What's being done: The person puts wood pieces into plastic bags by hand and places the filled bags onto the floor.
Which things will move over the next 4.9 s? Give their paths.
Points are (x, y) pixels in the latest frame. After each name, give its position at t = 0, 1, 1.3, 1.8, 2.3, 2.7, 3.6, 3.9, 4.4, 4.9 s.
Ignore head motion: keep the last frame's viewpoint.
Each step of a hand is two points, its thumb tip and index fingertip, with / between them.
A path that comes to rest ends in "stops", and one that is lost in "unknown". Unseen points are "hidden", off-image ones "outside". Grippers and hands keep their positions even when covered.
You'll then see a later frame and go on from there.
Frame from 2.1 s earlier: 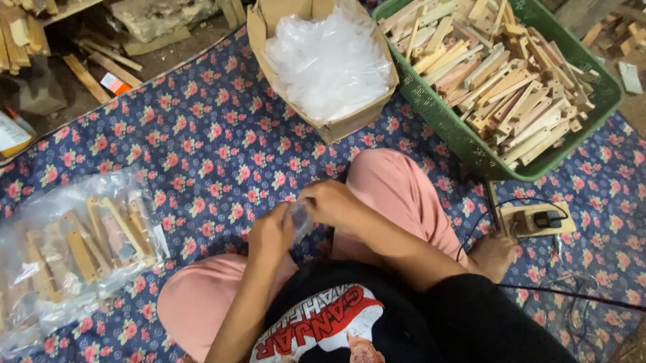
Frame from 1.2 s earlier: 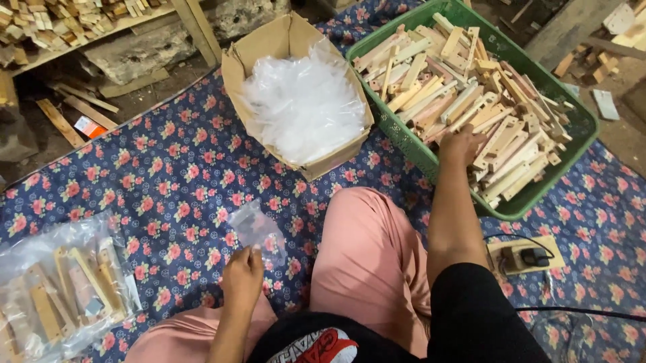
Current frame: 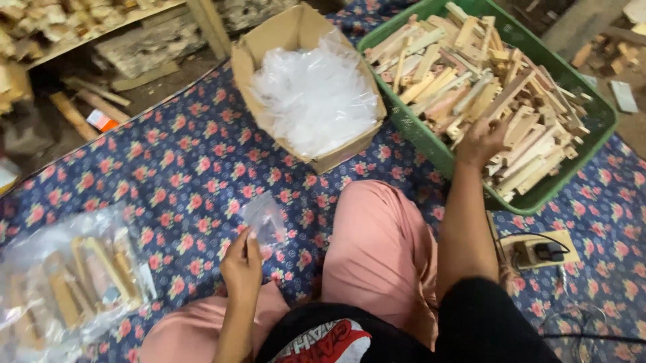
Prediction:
clear plastic bag: (264, 222) (229, 277) (235, 275) (247, 280) (255, 276) (242, 290) (200, 261) (228, 270) (226, 275) (206, 295)
pair of drilled wood pieces: (503, 101) (233, 269) (231, 267) (220, 290) (220, 289) (213, 286) (202, 280) (228, 288) (225, 297) (201, 317)
left hand: (252, 241)/(250, 231) (206, 276)/(207, 266) (217, 273)/(218, 265) (228, 271)/(233, 262) (233, 281)/(236, 264) (223, 277)/(231, 262) (144, 323)/(167, 303) (173, 324)/(170, 315) (148, 344)/(154, 330) (134, 342)/(128, 335)
right hand: (486, 120)/(487, 121) (258, 257)/(251, 249) (245, 257)/(235, 252) (218, 277)/(206, 274) (218, 269)/(211, 264) (228, 277)/(222, 280) (226, 245)/(227, 246) (265, 281)/(257, 259) (265, 255)/(255, 248) (241, 276)/(237, 277)

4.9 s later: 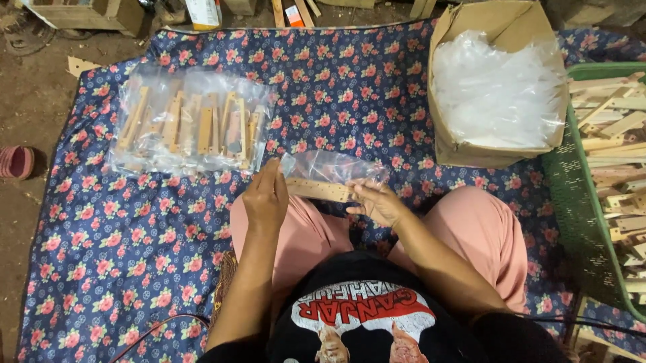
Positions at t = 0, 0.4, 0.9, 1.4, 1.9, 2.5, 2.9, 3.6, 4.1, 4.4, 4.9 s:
clear plastic bag: (333, 176) (328, 180) (333, 199) (333, 186) (323, 187) (343, 182) (361, 172) (352, 140) (346, 141) (333, 137) (338, 163)
pair of drilled wood pieces: (319, 190) (317, 189) (330, 209) (331, 198) (328, 202) (344, 194) (360, 201) (350, 164) (332, 163) (320, 163) (329, 193)
left hand: (279, 168)/(279, 160) (281, 169)/(282, 168) (298, 182)/(302, 182) (288, 175)/(289, 175) (264, 164)/(268, 165) (310, 207)/(307, 183) (326, 208)/(337, 197) (331, 205)/(333, 178) (335, 196)/(315, 140) (336, 189)/(338, 175) (329, 215)/(327, 194)
right hand: (356, 185)/(352, 184) (352, 190)/(344, 188) (358, 193)/(348, 191) (361, 183)/(348, 179) (361, 191)/(350, 185) (387, 197)/(374, 179) (400, 173)/(389, 164) (401, 125)/(398, 113) (349, 142)/(348, 133) (342, 110)/(338, 104) (345, 65)/(349, 68)

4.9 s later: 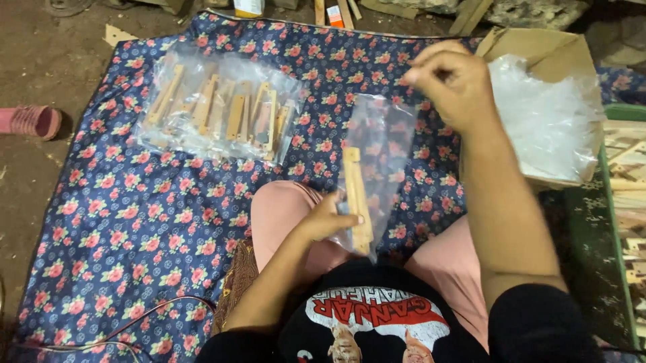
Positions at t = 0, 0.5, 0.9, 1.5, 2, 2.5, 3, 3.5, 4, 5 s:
clear plastic bag: (371, 171) (217, 110) (207, 96) stops
pair of drilled wood pieces: (356, 200) (216, 117) (204, 103) stops
clear plastic bag: hidden hidden hidden hidden hidden (560, 81) (465, 172) (415, 200) (398, 202) (437, 207)
left hand: (356, 221)/(354, 200) (225, 131)/(209, 120) (219, 90)/(197, 69) (261, 104)/(240, 82) (374, 206)/(369, 172) (362, 190)/(354, 167) (429, 182)/(415, 139) (411, 186)/(414, 185) (412, 170)/(418, 171) (354, 162)/(359, 158)
right hand: (409, 78)/(413, 82) (381, 183)/(381, 189) (359, 183)/(360, 188) (389, 174)/(388, 171) (513, 106)/(525, 100) (571, 72)/(572, 73) (471, 155)/(468, 159) (443, 167)/(436, 166) (404, 194)/(401, 188) (508, 236)/(456, 153)

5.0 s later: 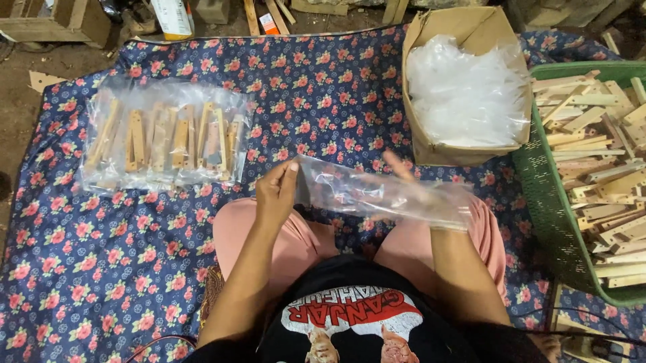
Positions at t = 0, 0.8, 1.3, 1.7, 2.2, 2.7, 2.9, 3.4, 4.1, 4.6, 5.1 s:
clear plastic bag: (382, 196) (335, 171) (350, 162) (344, 188) (350, 184) (350, 189) (346, 185) (337, 199) (325, 203) (326, 188) (343, 184)
left hand: (294, 168)/(300, 163) (256, 168)/(267, 166) (278, 168)/(285, 168) (343, 200)/(329, 178) (357, 204)/(359, 200) (345, 174)/(344, 155) (337, 172)/(339, 168) (337, 199)/(337, 193) (343, 259)/(335, 250) (361, 217)/(354, 218) (367, 191)/(361, 199)
right hand: (434, 213)/(379, 143) (391, 172)/(391, 175) (398, 163)/(404, 164) (367, 221)/(371, 214) (363, 226)/(371, 218) (366, 179)/(368, 174) (362, 173)/(362, 168) (369, 190)/(372, 188) (360, 240)/(358, 237) (342, 200)/(344, 191) (368, 194)/(367, 173)

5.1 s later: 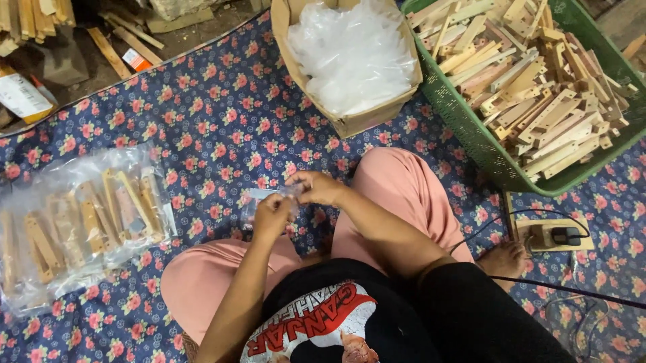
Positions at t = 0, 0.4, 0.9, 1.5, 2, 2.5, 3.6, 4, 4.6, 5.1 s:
clear plastic bag: (268, 204) (287, 199) (288, 185) (285, 197) (262, 217) (262, 219) (262, 226) (254, 223) (219, 225) (276, 197)
pair of drilled wood pieces: hidden hidden (521, 82) (480, 78) (327, 214) (314, 195) (288, 213) (269, 220) (230, 235) (276, 213)
left hand: (293, 200)/(291, 209) (291, 201)/(288, 196) (286, 188)/(286, 183) (282, 194)/(282, 192) (275, 212)/(277, 209) (271, 217)/(273, 210) (273, 208)/(275, 206) (244, 210)/(251, 205) (173, 223)/(193, 183) (277, 265)/(291, 223)
right hand: (297, 201)/(287, 181) (328, 159)/(335, 153) (485, 92)/(495, 95) (488, 117)/(501, 97) (352, 181)/(341, 180) (346, 175)/(338, 173) (290, 216)/(276, 208) (268, 230)/(253, 230) (209, 206)/(203, 205) (242, 119)/(247, 122)

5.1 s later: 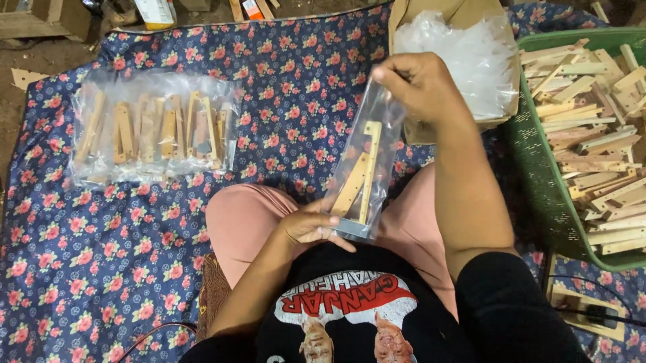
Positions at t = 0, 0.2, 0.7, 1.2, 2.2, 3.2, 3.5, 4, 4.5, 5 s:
clear plastic bag: (365, 161) (366, 159) (317, 171) (317, 180) (316, 175) (309, 183) (285, 177) (225, 138) (160, 118) (154, 116)
pair of drilled wood pieces: (358, 176) (359, 173) (311, 179) (314, 190) (314, 196) (300, 194) (279, 200) (216, 159) (153, 127) (151, 122)
left hand: (335, 224)/(357, 194) (308, 194)/(343, 191) (238, 174)/(271, 168) (272, 171)/(284, 184) (284, 211)/(325, 191) (331, 209)/(327, 201) (273, 213)/(309, 189) (226, 197)/(227, 188) (173, 150)/(173, 152) (179, 144)/(147, 134)
right hand: (379, 76)/(378, 82) (399, 90)/(396, 94) (374, 153)/(368, 125) (356, 145)/(349, 137) (321, 122)/(319, 121) (290, 147)/(266, 98) (288, 131)/(283, 116) (248, 40)/(247, 30) (173, 105)/(184, 89) (235, 174)/(229, 158)

